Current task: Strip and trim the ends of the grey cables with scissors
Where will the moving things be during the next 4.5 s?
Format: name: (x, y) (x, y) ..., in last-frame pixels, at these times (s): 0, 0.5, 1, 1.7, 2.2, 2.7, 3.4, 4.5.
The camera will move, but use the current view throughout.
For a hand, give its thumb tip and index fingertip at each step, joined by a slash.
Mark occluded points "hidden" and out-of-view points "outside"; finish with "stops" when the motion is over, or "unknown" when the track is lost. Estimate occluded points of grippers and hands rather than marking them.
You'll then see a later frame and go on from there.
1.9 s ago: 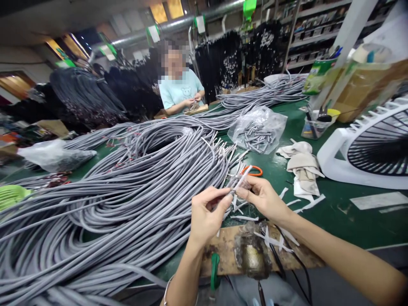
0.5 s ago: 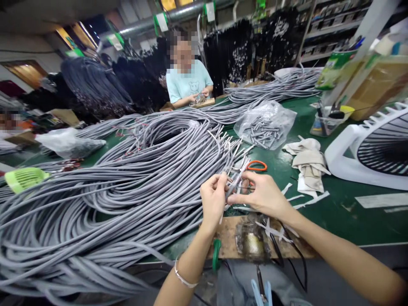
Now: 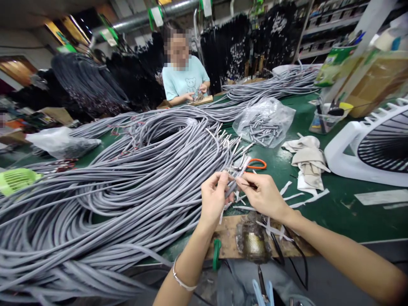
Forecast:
grey cable: (229, 184) (228, 185) (232, 178) (229, 180) (228, 187) (235, 183) (215, 195) (247, 166)
left hand: (229, 172)/(233, 181) (229, 172)/(236, 180) (242, 181)/(243, 174) (230, 174)/(235, 174) (226, 173)/(230, 182) (236, 191)/(226, 203) (180, 167)/(189, 171) (248, 168)/(251, 181)
right hand: (237, 181)/(249, 195) (236, 181)/(236, 182) (240, 179)/(241, 179) (237, 185)/(237, 175) (240, 177)/(242, 178) (238, 176)/(241, 179) (251, 163)/(251, 168) (256, 170)/(251, 161)

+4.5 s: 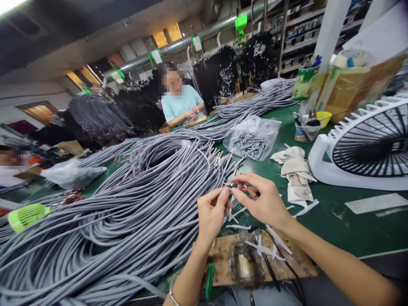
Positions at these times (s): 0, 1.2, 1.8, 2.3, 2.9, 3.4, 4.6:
grey cable: (224, 188) (220, 198) (214, 200) (209, 201) (213, 209) (199, 200) (210, 229)
thin dark pick tool: (233, 184) hidden hidden hidden (246, 188) (246, 187) (268, 190)
left hand: (229, 189)/(234, 200) (212, 188)/(221, 191) (225, 203)/(226, 199) (209, 193)/(214, 202) (216, 196)/(214, 215) (195, 192)/(195, 210) (208, 238)/(212, 234)
right hand: (235, 190)/(231, 182) (219, 208)/(222, 208) (224, 199)/(225, 204) (228, 192)/(231, 198) (234, 185)/(233, 191) (234, 182)/(232, 188) (245, 178)/(241, 187)

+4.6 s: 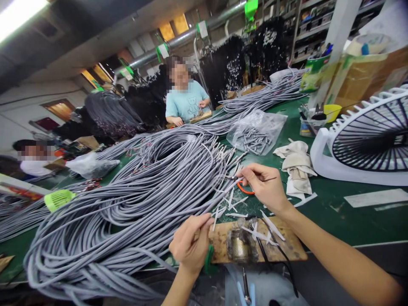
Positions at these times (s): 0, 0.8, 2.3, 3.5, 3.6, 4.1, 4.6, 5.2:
grey cable: (209, 212) (208, 213) (227, 193) (228, 193) (223, 187) (220, 187) (210, 186) (209, 182)
thin dark pick tool: (263, 179) (264, 184) (249, 184) (252, 178) (251, 182) (249, 205) hidden hidden
left hand: (207, 220)/(210, 216) (214, 219)/(213, 206) (229, 197)/(235, 196) (228, 194)/(233, 195) (223, 188)/(227, 191) (218, 187)/(225, 189) (210, 190)/(212, 172) (212, 184)/(213, 176)
right hand: (241, 168)/(238, 177) (241, 172)/(238, 182) (231, 180)/(233, 192) (228, 187)/(234, 198) (225, 189)/(232, 199) (230, 200)/(239, 208) (232, 189)/(239, 198) (235, 210)/(238, 205)

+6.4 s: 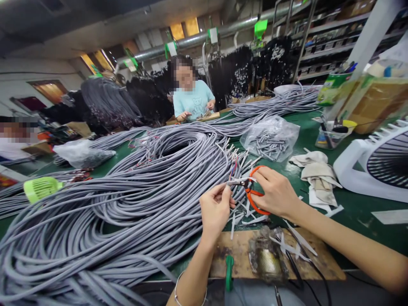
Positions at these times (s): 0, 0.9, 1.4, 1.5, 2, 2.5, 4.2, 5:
orange-handled scissors: (252, 186) (256, 186) (261, 188) (263, 185) (265, 180) (261, 199) (299, 185) (299, 185)
grey cable: (226, 184) (237, 194) (236, 189) (235, 189) (239, 195) (231, 193) outside hidden
left hand: (231, 186)/(234, 187) (245, 194)/(241, 192) (238, 185)/(244, 189) (239, 186)/(242, 191) (248, 196)/(241, 193) (232, 199)/(239, 206) outside (171, 210)/(167, 201)
right hand: (253, 188)/(251, 181) (245, 186)/(251, 189) (242, 192)/(252, 190) (243, 191)/(255, 190) (247, 184)/(257, 186) (248, 201)/(254, 201) (267, 219)/(265, 224) (279, 190)/(275, 192)

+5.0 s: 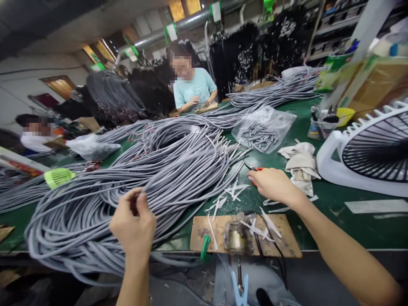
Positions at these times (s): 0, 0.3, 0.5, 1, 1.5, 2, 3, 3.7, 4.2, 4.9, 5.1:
grey cable: (143, 190) (242, 162) (237, 161) (242, 165) (229, 168) (233, 169) (231, 175) stops
thin dark pick tool: hidden hidden (273, 150) (264, 157) (250, 168) (252, 172) (252, 174) stops
left hand: (149, 197)/(148, 190) (231, 166)/(236, 157) (240, 166)/(243, 168) (245, 171)/(250, 172) (231, 170)/(236, 164) (235, 172)/(237, 167) (234, 177)/(236, 171) (230, 169)/(235, 175) (237, 176)/(238, 173) stops
right hand: (255, 180)/(254, 182) (250, 167)/(246, 168) (257, 154)/(254, 155) (246, 160)/(248, 167) (245, 165)/(242, 171) (239, 169)/(241, 180) (240, 171)/(242, 181) (240, 171)/(241, 178) (238, 172)/(240, 184) (240, 170)/(242, 180) (241, 170)/(243, 180)

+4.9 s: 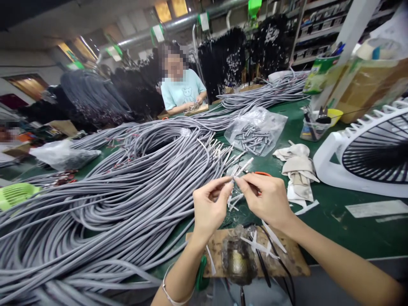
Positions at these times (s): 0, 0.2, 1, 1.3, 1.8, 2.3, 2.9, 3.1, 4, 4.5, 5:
grey cable: (228, 181) (228, 182) (225, 182) (229, 184) (227, 184) (223, 180) (228, 185) (220, 177) (212, 174) (229, 183) (221, 180)
thin dark pick tool: (254, 188) (255, 187) (251, 189) (251, 194) (251, 203) (252, 192) hidden hidden hidden (257, 196) (251, 193)
left hand: (234, 184)/(234, 180) (234, 187)/(234, 181) (229, 184)/(233, 184) (231, 186)/(233, 186) (231, 185)/(233, 187) (225, 182)/(229, 179) (229, 183)/(232, 182) (222, 177)/(226, 178) (217, 173)/(218, 176) (232, 183)/(233, 183) (222, 180)/(227, 187)
right hand: (238, 180)/(241, 191) (239, 180)/(241, 191) (236, 182)/(237, 192) (237, 188)/(235, 193) (236, 190)/(233, 193) (239, 185)/(235, 187) (235, 198)/(233, 204) (228, 216)/(227, 219) (225, 222)/(226, 228) (237, 187)/(233, 190) (237, 182)/(234, 186)

